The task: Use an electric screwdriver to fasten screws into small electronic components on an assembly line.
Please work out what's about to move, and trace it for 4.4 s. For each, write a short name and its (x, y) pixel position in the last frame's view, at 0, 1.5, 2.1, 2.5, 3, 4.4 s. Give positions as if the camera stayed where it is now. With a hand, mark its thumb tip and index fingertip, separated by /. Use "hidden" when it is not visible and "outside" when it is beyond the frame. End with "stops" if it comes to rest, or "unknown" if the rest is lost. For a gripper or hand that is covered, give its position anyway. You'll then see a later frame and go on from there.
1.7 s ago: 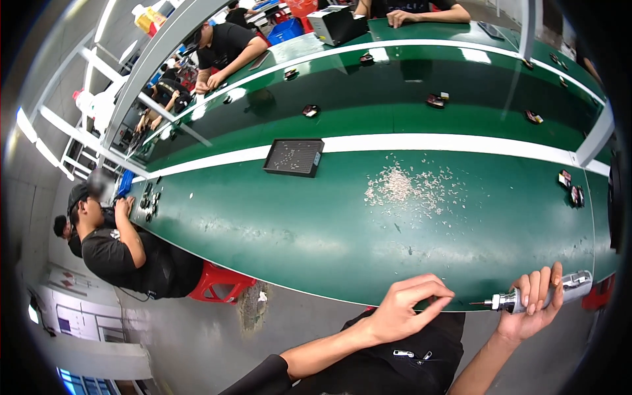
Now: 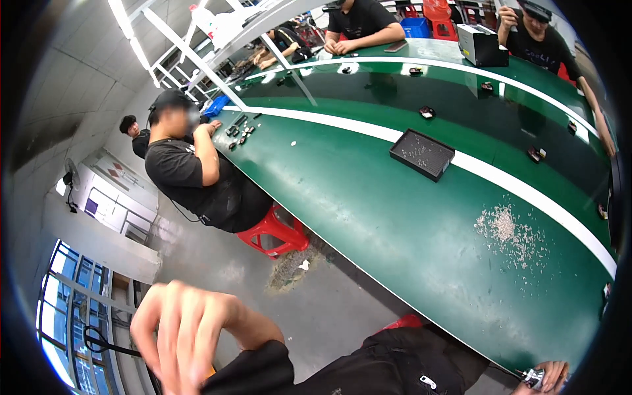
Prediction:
left hand: (168, 359)/(158, 362) (406, 363)/(407, 363) (495, 345)/(491, 355) (495, 349)/(491, 359) (496, 348)/(497, 347) (488, 356)/(494, 349)

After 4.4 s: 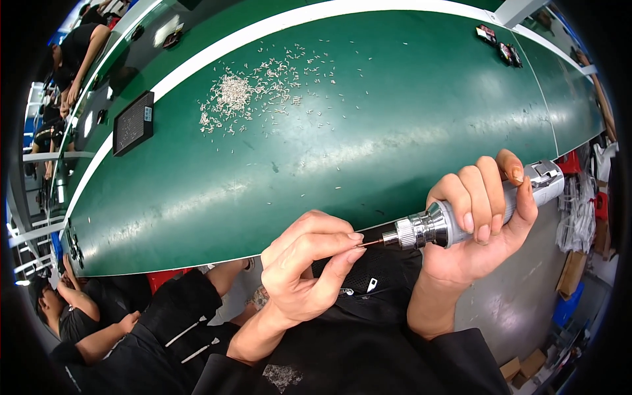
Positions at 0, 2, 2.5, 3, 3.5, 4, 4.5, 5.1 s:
silver electric screwdriver: (479, 209) hidden hidden hidden (444, 232) (357, 251) (365, 240) (371, 165)
small black and red electronic component: (173, 39) (87, 122) (216, 217) (228, 215) (244, 221) (286, 222) (295, 218) (296, 221)
left hand: (359, 246)/(351, 239) (103, 118)/(97, 115) (236, 217)/(213, 189) (250, 208)/(241, 192) (256, 213)/(254, 197) (290, 226)/(289, 209) (299, 243)/(300, 217) (299, 247)/(300, 220)

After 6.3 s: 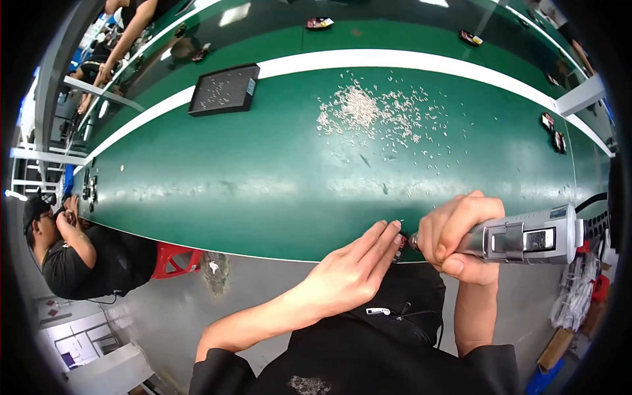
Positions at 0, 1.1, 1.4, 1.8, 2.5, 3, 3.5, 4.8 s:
silver electric screwdriver: (499, 240) (527, 231) (539, 217) (533, 230) (529, 228) (529, 229) (541, 229) (518, 240)
small black and red electronic component: (398, 245) (137, 155) stops
small black and red electronic component: (200, 53) (187, 55) (260, 5) (535, 137) (552, 141) stops
left hand: (372, 265)/(390, 238) (192, 65)/(186, 56) (242, 22)/(249, 12) (520, 136)/(538, 120) (306, 104)/(311, 95) (306, 106)/(311, 98) (384, 211)/(397, 204) (413, 268)/(423, 260)
right hand: (445, 264)/(454, 247) (538, 219)/(533, 221) (534, 212)/(529, 214) (540, 221)/(534, 220) (542, 216)/(537, 218) (542, 217)/(538, 219) (566, 214)/(559, 215) (556, 214)/(552, 214)

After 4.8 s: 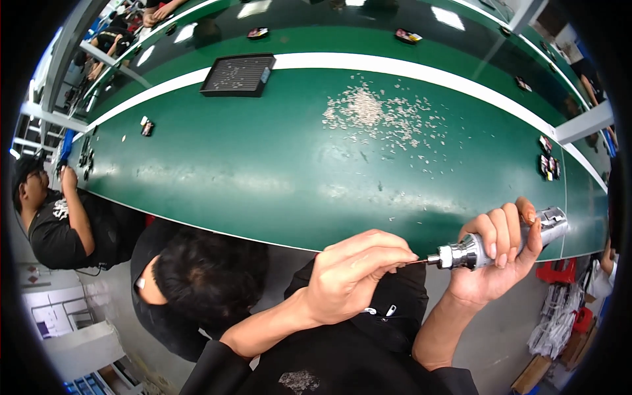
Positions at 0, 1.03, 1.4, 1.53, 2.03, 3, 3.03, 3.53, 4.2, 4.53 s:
silver electric screwdriver: (501, 242) (500, 248) (502, 249) (505, 252) (506, 246) (498, 231) (498, 231) (498, 232) (448, 256) (414, 260)
small black and red electronic component: (258, 33) (258, 33) (258, 33) (258, 33) (258, 33) (217, 48) (215, 50) (259, 76) (358, 217) (373, 224)
left hand: (399, 260)/(409, 252) (404, 260)/(407, 262) (406, 259)/(407, 260) (406, 258)/(406, 256) (411, 254)/(415, 242) (224, 53)/(210, 45) (222, 54)/(209, 46) (254, 99)/(256, 67) (337, 230)/(353, 207) (352, 238)/(364, 218)
right hand: (540, 220)/(535, 219) (535, 226)/(535, 226) (535, 232)/(533, 231) (540, 241)/(531, 239) (534, 236)/(527, 232) (510, 217)/(505, 220) (509, 219)/(505, 221) (516, 219)/(510, 221) (453, 246)/(445, 248) (394, 253)/(387, 255)

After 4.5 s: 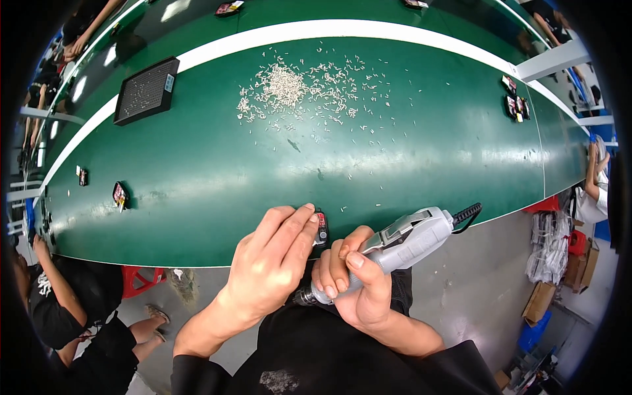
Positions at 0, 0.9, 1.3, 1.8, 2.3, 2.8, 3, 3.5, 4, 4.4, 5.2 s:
silver electric screwdriver: (380, 255) (446, 252) (414, 194) (394, 193) (436, 203) (522, 210) (503, 201) (491, 198) (494, 201) (495, 203) (501, 247)
small black and red electronic component: (320, 228) (328, 229) (325, 230) (326, 231) (325, 236) (156, 201) (144, 195) (117, 179) stops
left hand: (305, 241)/(311, 217) (312, 249)/(317, 225) (310, 253)/(316, 230) (313, 253)/(315, 229) (311, 257)/(318, 226) (160, 211)/(145, 187) (144, 155)/(126, 128) (249, 62)/(258, 52) (247, 70)/(251, 62) (270, 155)/(273, 156) (375, 271)/(375, 269)
right hand: (354, 253)/(347, 255) (466, 263)/(447, 250) (463, 167)/(425, 175) (419, 183)/(399, 184) (331, 241)/(353, 221) (536, 214)/(524, 207) (516, 187)/(508, 191) (501, 189)/(493, 191) (502, 191)/(494, 192) (507, 190)/(500, 192) (545, 226)/(537, 226)

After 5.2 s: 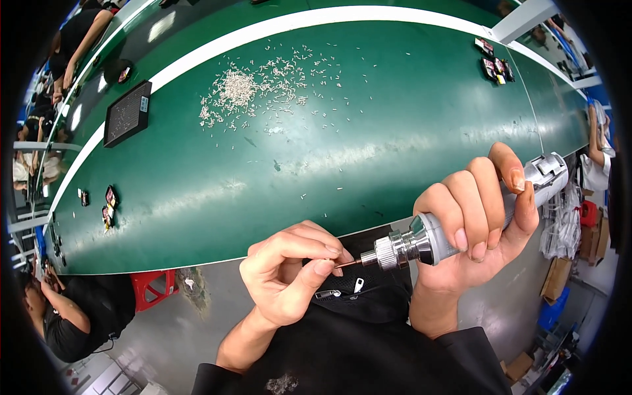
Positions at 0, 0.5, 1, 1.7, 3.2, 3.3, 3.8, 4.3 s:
silver electric screwdriver: (474, 217) (472, 217) (468, 214) (476, 216) (459, 179) (458, 178) (414, 209) (367, 235)
small black and red electronic component: (124, 73) (124, 73) (124, 73) (124, 73) (122, 88) (180, 116) (275, 204) (302, 217)
left hand: (331, 257)/(329, 254) (323, 263)/(344, 266) (315, 247)/(339, 274) (347, 247)/(348, 254) (121, 97)/(113, 82) (174, 133)/(170, 93) (264, 223)/(273, 191) (288, 235)/(294, 212)
right hand: (532, 185)/(519, 185) (532, 197)/(519, 192) (529, 193)/(514, 184) (529, 199)/(517, 190) (475, 162)/(468, 167) (477, 162)/(470, 165) (425, 202)/(415, 204) (328, 235)/(324, 236)

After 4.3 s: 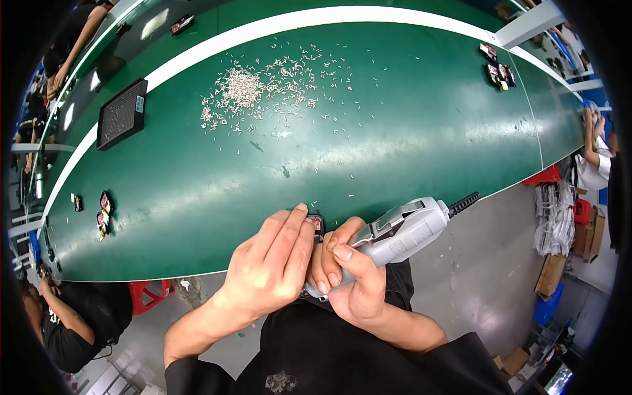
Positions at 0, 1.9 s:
silver electric screwdriver: (380, 245) (420, 207)
small black and red electronic component: (315, 227) (295, 253)
left hand: (297, 243)/(304, 221) (301, 260)/(306, 227)
right hand: (341, 245)/(337, 246) (323, 250)/(339, 225)

